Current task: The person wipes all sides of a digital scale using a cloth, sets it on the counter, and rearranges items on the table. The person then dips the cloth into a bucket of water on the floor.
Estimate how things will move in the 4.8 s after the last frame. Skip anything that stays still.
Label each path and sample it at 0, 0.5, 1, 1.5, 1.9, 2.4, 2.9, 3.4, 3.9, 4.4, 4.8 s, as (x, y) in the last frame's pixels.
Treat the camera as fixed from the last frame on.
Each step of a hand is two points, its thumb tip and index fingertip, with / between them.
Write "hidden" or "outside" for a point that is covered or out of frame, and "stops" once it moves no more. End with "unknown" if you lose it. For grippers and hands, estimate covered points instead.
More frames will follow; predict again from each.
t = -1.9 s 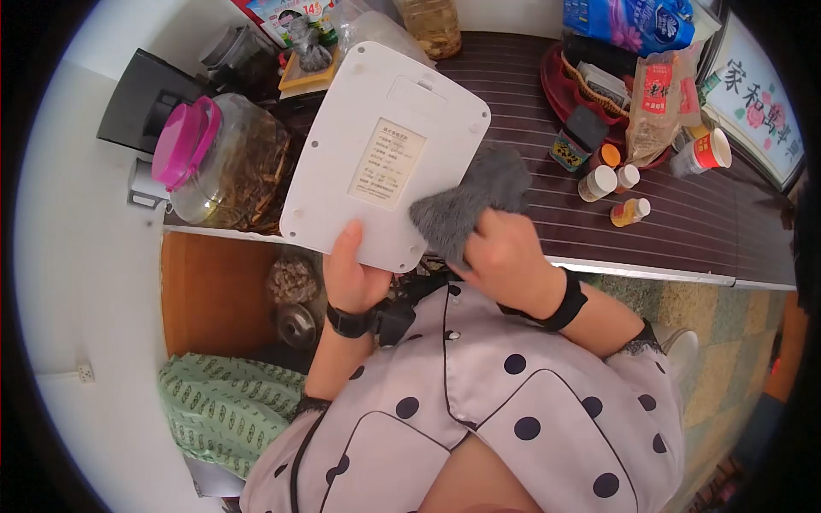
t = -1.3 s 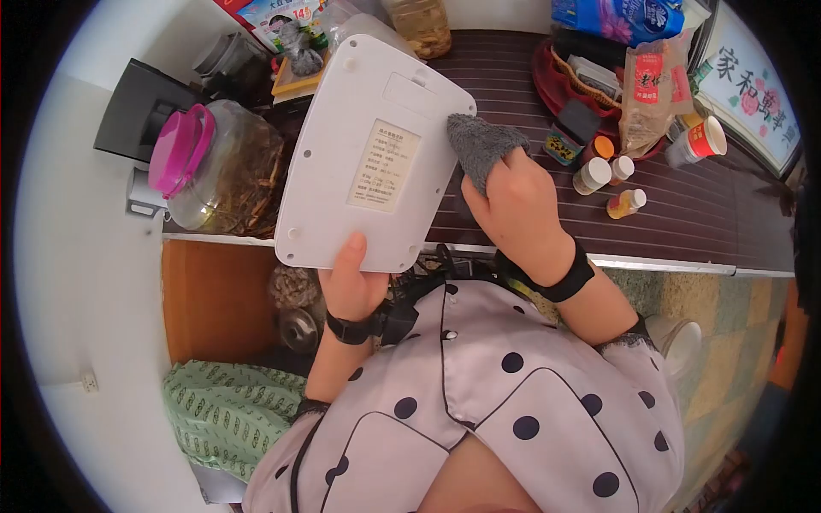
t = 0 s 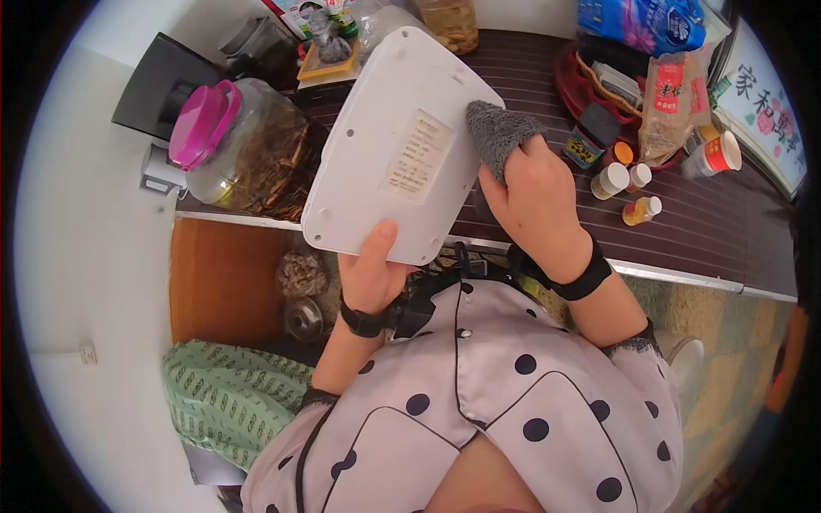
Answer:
white digital kitchen scale: (403, 147) (417, 159) (423, 157) (423, 162) (423, 165) (433, 147) (428, 161) (435, 170) (436, 172) (443, 164) (446, 164)
gray cleaning cloth: (498, 135) (470, 147) (444, 203) (468, 142) (474, 126) (442, 175) (523, 95) (533, 120) (518, 121) (483, 166) (463, 205)
left hand: (389, 226)/(379, 185) (408, 231)/(398, 191) (409, 235)/(399, 190) (421, 230)/(415, 193) (425, 224)/(418, 188) (420, 229)/(412, 192) (424, 239)/(404, 198) (424, 239)/(396, 184) (422, 240)/(397, 184) (424, 235)/(407, 175) (422, 236)/(408, 173)
right hand: (484, 171)/(485, 136) (461, 196)/(455, 155) (450, 234)/(451, 222) (469, 189)/(477, 178) (466, 169)/(475, 165) (450, 214)/(458, 206) (497, 125)/(504, 95) (509, 163)/(513, 117) (495, 156)/(495, 120) (474, 196)/(477, 162) (463, 228)/(461, 197)

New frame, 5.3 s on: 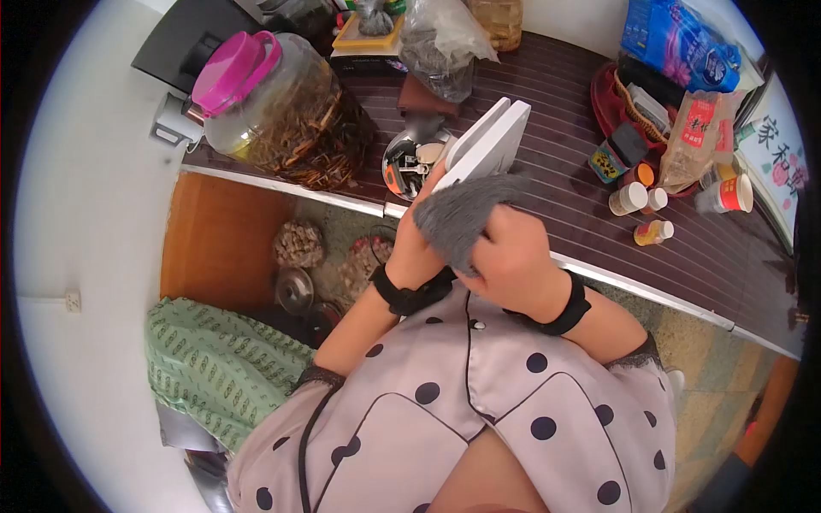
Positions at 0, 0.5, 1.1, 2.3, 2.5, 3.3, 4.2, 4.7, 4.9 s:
white digital kitchen scale: (480, 156) (476, 166) (463, 173) (428, 120) (435, 119) (436, 122) (440, 118) (406, 115) (406, 112)
gray cleaning cloth: (459, 214) (511, 165) (562, 134) (483, 172) (474, 161) (432, 192) (476, 163) (487, 156) (456, 191)
left hand: (466, 221)/(455, 159) (459, 225)/(450, 165) (432, 236)/(417, 190) (345, 154)/(401, 118) (341, 159)/(398, 117) (346, 174)/(409, 140) (335, 174)/(386, 127) (317, 158)/(367, 114) (319, 155)/(371, 113)
right hand: (458, 254)/(456, 226) (500, 193)/(504, 165) (561, 137)/(565, 123) (475, 212)/(484, 194) (468, 199)/(479, 186) (443, 233)/(445, 223) (470, 200)/(480, 181) (485, 178)/(495, 164) (461, 223)/(469, 208)

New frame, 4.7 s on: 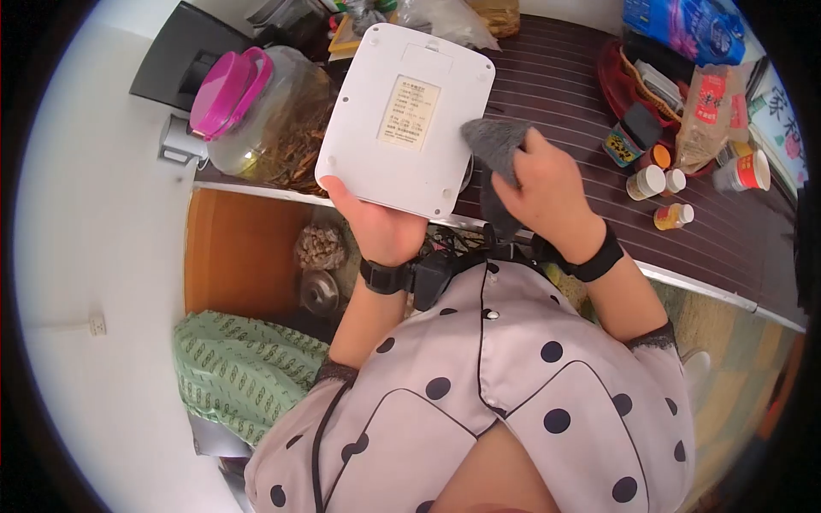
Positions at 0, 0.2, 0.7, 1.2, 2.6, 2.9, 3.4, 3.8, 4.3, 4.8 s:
white digital kitchen scale: (405, 121) (406, 117) (405, 110) (393, 106) (418, 136) (404, 141) (422, 130) stops
gray cleaning cloth: (495, 154) (466, 194) (467, 205) (588, 142) (564, 178) (564, 173) (567, 145) (556, 184) (550, 187) (560, 178)
left hand: (319, 175)/(366, 123) (320, 172)/(370, 121) (326, 169)/(370, 122) (308, 162)/(351, 110) (332, 184)/(375, 136) (324, 193)/(363, 144) (339, 178)/(384, 133) (344, 187)/(383, 142) unknown
right hand: (495, 178)/(504, 162) (474, 227)/(481, 211) (474, 241)/(486, 223) (585, 188)/(596, 169) (538, 112)/(556, 123) (536, 100)/(538, 99) (567, 71)/(564, 62) (525, 113)/(524, 92) (522, 132)/(524, 115) (530, 117)/(529, 80)

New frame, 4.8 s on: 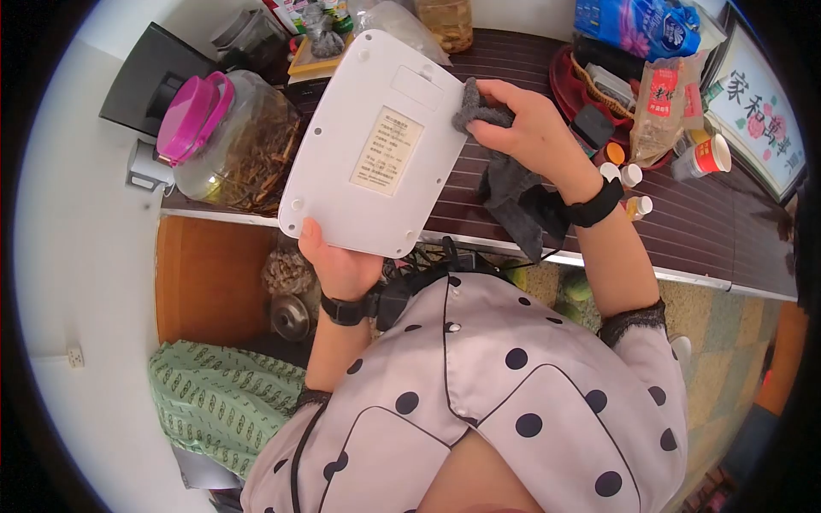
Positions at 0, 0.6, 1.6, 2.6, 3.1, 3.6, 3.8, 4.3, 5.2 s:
gray cleaning cloth: (508, 182) (506, 171) (496, 178) (428, 124) (446, 112) (408, 171) (434, 122) (403, 208) (414, 208)
left hand: (299, 218)/(335, 166) (296, 211)/(333, 162) (303, 203)/(343, 158) (303, 198)/(343, 154) (299, 204)/(337, 159) (297, 196)/(334, 151) (304, 193)/(343, 149) (301, 189)/(340, 144) (306, 202)/(342, 154)
right hand: (475, 127)/(474, 92) (489, 98)/(469, 84) (461, 119)/(466, 90) (447, 156)/(440, 139) (463, 140)/(456, 121) (437, 187)/(418, 170) (460, 151)/(440, 130) (433, 233)/(405, 219) (413, 216)/(417, 200)

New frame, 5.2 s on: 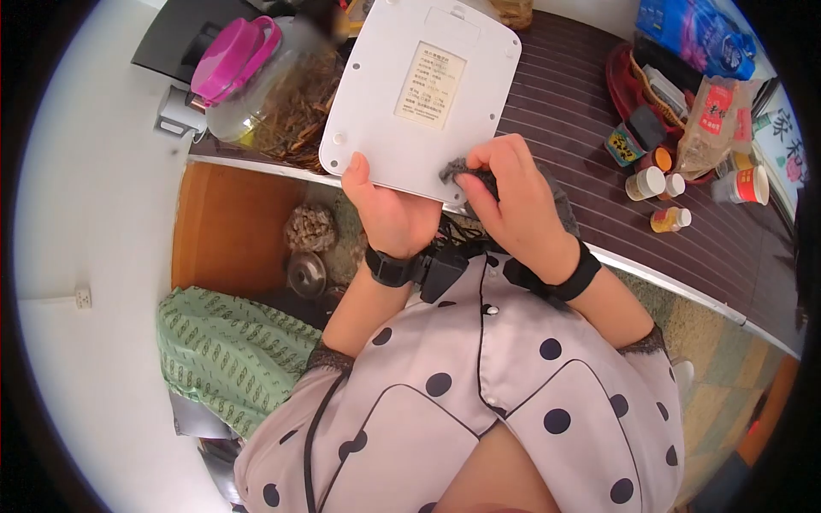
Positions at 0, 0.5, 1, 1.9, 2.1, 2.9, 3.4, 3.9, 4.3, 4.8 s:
gray cleaning cloth: (467, 173) (475, 188) (481, 169) (465, 171) (465, 146) (479, 173) (471, 137) (462, 165) (464, 184) (546, 188)
left hand: (351, 151)/(395, 107) (352, 148)/(402, 104) (354, 146)/(399, 104) (347, 139)/(396, 97) (352, 138)/(397, 93) (340, 136)/(389, 89) (347, 142)/(392, 98) (349, 141)/(393, 97) (342, 149)/(390, 106) (334, 165)/(379, 124)
right hand: (464, 182)/(472, 165) (479, 189)/(485, 172) (484, 155)/(497, 139) (471, 174)/(475, 153) (462, 163)/(469, 145) (473, 150)/(485, 130) (469, 151)/(477, 132) (463, 174)/(471, 154) (463, 189)/(469, 171) (550, 120)/(562, 103)

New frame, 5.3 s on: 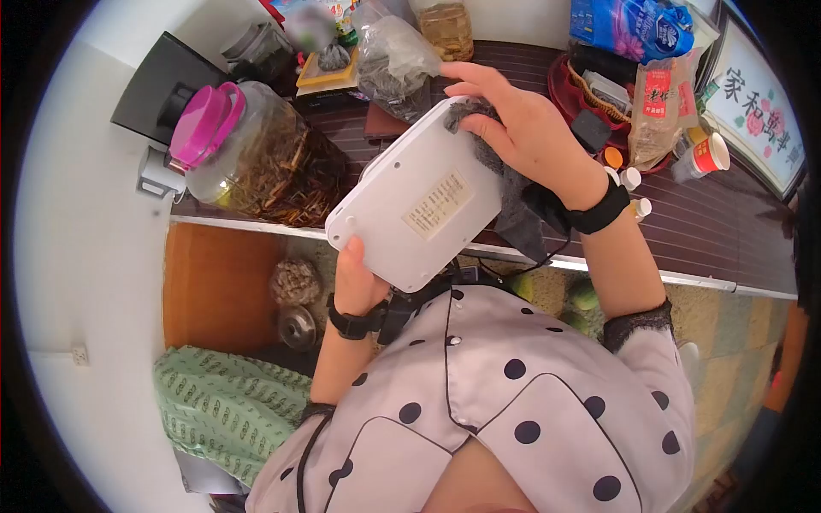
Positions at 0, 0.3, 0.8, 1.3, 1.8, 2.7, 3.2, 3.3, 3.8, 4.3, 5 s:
white digital kitchen scale: (419, 195) (426, 211) (429, 215) (423, 219) (413, 170) (440, 165) (426, 162) (426, 163) (400, 159) (413, 169) (399, 170)
gray cleaning cloth: (514, 199) (522, 208) (531, 219) (522, 224) (514, 198) (522, 210) (438, 184) (423, 194) (443, 142) (435, 167) (420, 209)
left hand: (352, 232)/(375, 201) (367, 239)/(388, 210) (365, 241)/(389, 208) (373, 231)/(391, 205) (395, 243)/(369, 182) (401, 227)/(415, 192) (423, 229)/(414, 190) (426, 231)/(414, 188) (418, 235)/(406, 186) (401, 240)/(412, 183) (414, 241)/(416, 189)
right hand: (464, 122)/(462, 94) (466, 124)/(459, 103) (474, 139)/(463, 121) (453, 147)/(437, 127) (507, 125)/(494, 124) (497, 150)/(484, 141) (446, 204)/(429, 153) (429, 211)/(408, 173) (462, 178)/(445, 158) (456, 206)/(435, 187) (443, 236)/(420, 219)

